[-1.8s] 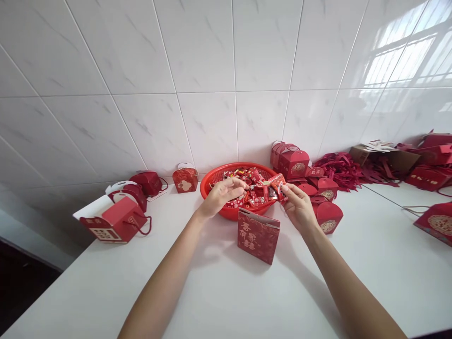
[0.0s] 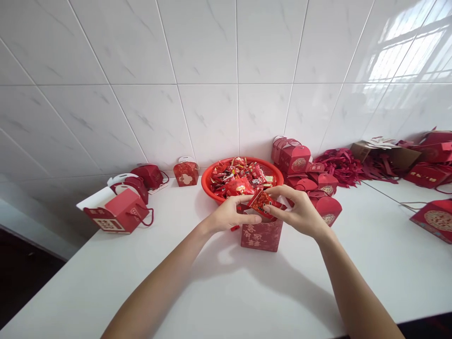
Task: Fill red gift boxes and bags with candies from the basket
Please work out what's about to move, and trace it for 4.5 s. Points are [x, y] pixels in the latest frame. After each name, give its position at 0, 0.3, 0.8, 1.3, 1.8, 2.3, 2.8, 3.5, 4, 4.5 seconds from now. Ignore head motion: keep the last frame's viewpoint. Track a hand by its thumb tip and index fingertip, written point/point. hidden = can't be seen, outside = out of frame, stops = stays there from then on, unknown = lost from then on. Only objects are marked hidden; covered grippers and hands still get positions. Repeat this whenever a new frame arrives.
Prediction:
red patterned paper gift bag: [261, 232] [261, 231] [260, 234] [261, 228] [261, 228] [262, 230] [371, 190] [350, 201] stops
bunch of red wrapped candies: [264, 203] [260, 207] [253, 207] hidden hidden hidden hidden hidden hidden hidden
left hand: [265, 221]/[268, 202] [265, 219]/[267, 202] [264, 220]/[266, 201] [262, 214]/[266, 201] [251, 210]/[259, 197] [253, 219]/[255, 219] [247, 201]/[247, 203] [252, 209]/[253, 208] [232, 238]/[239, 242] [224, 254]/[230, 253]
right hand: [263, 207]/[259, 200] [268, 204]/[262, 198] [262, 221]/[261, 226] [271, 208]/[270, 186] [269, 207]/[262, 202] [269, 210]/[263, 211] [399, 177]/[392, 183] [307, 203]/[302, 198] [280, 226]/[273, 228] [281, 228]/[275, 232]

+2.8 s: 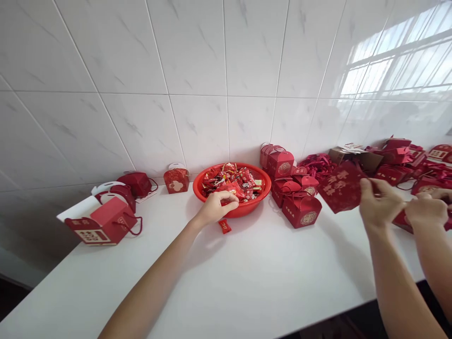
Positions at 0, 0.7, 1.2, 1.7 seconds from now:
red patterned paper gift bag: [343, 187] [328, 198] stops
left hand: [238, 203]/[238, 205] [243, 209]/[244, 209] [224, 240]/[232, 244] [217, 256]/[223, 255]
right hand: [361, 176]/[358, 181] [291, 202]/[287, 197] [269, 224]/[263, 227] [270, 227]/[265, 230]

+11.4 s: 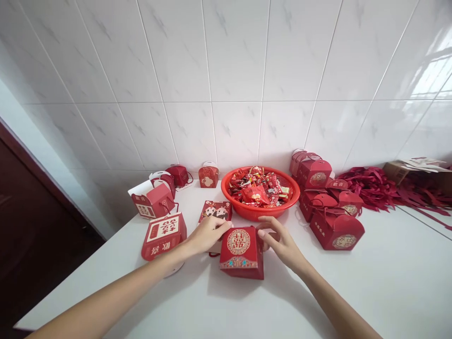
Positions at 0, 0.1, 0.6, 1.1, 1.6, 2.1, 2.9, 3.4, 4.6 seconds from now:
red gift box with gold emblem and cord handles: [242, 251] [241, 249] [250, 241] [253, 251] [257, 257] [263, 257] [264, 250] [265, 252] [261, 245]
left hand: [235, 222]/[225, 240] [234, 223]/[230, 237] [242, 227]/[245, 221] [244, 221]/[238, 239] [244, 255]/[247, 228] [249, 252]/[248, 227] [250, 245]/[246, 224] [249, 246]/[245, 224] [245, 238]/[244, 218]
right hand: [259, 228]/[258, 221] [269, 220]/[265, 215] [258, 248]/[251, 232] [261, 234]/[256, 237] [269, 236]/[274, 241] [284, 247]/[272, 223] [284, 255]/[271, 221] [284, 255]/[270, 221] [280, 250]/[270, 218]

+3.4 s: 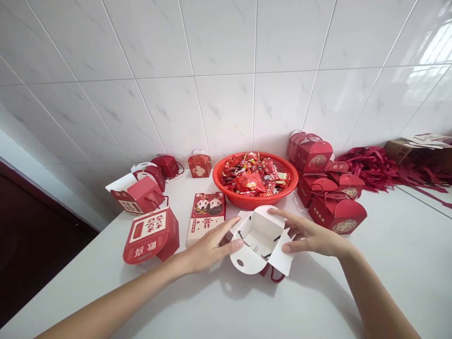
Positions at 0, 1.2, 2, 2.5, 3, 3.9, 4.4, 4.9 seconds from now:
red gift box with gold emblem and cord handles: [261, 242] [257, 235] [256, 230] [252, 233] stops
left hand: [243, 240]/[239, 214] [239, 231]/[237, 208] [249, 193]/[247, 190] [258, 181]/[254, 179] [251, 181]/[249, 181] [253, 199]/[253, 192] stops
right hand: [282, 247]/[266, 210] [276, 242]/[266, 207] [275, 226]/[266, 205] [286, 203]/[280, 203] [262, 179]/[262, 178] [266, 175]/[265, 171] [257, 181]/[260, 176] [259, 188]/[256, 176]

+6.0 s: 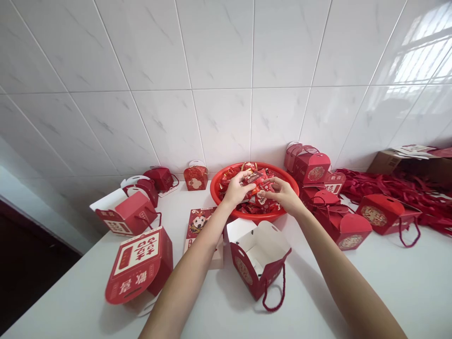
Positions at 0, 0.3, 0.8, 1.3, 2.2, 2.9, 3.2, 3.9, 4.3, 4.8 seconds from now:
bunch of red and orange candy packets: [260, 182] [261, 180] [261, 184] [258, 179] [267, 179] stops
left hand: [255, 184]/[254, 172] [255, 185]/[253, 173] [260, 191]/[259, 177] [248, 183]/[250, 175] [260, 197]/[265, 196] [269, 211]/[278, 212] [267, 213]/[278, 200] [265, 215]/[265, 219] [268, 194]/[268, 200] [268, 184]/[269, 185]
right hand: [261, 191]/[263, 184] [261, 192]/[264, 183] [257, 201]/[257, 185] [263, 188]/[265, 181] [273, 178]/[277, 174] stops

